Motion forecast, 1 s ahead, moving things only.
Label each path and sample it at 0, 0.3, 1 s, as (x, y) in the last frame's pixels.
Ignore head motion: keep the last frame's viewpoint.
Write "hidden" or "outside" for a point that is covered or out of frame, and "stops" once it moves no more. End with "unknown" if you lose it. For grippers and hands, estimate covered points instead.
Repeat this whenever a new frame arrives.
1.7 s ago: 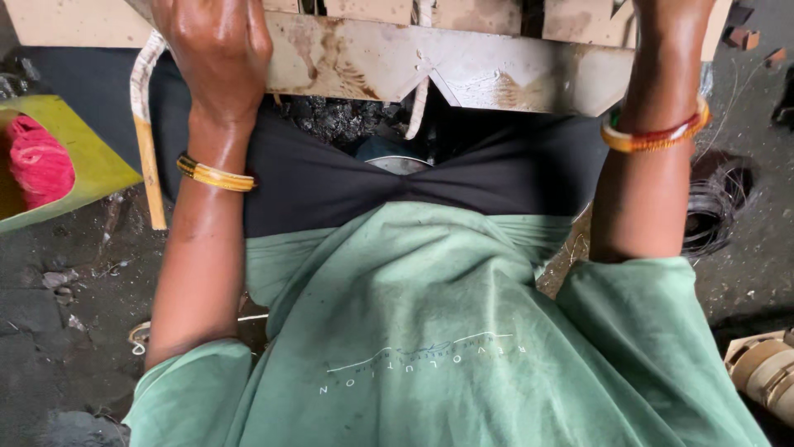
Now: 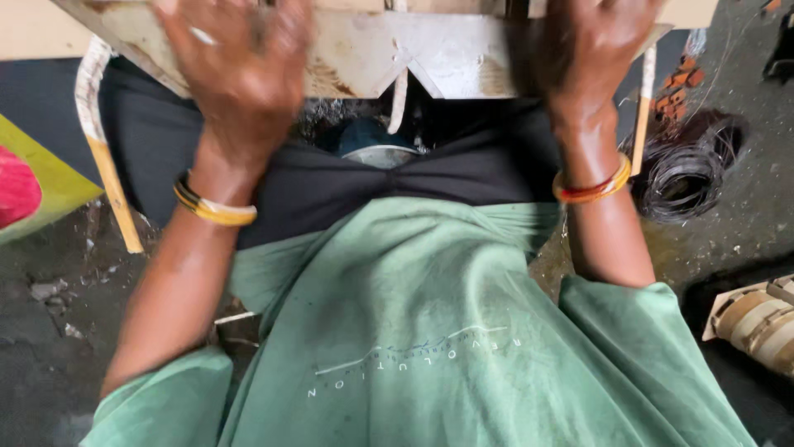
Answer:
notched trapezoid metal sheet: hidden (384, 43) (403, 42)

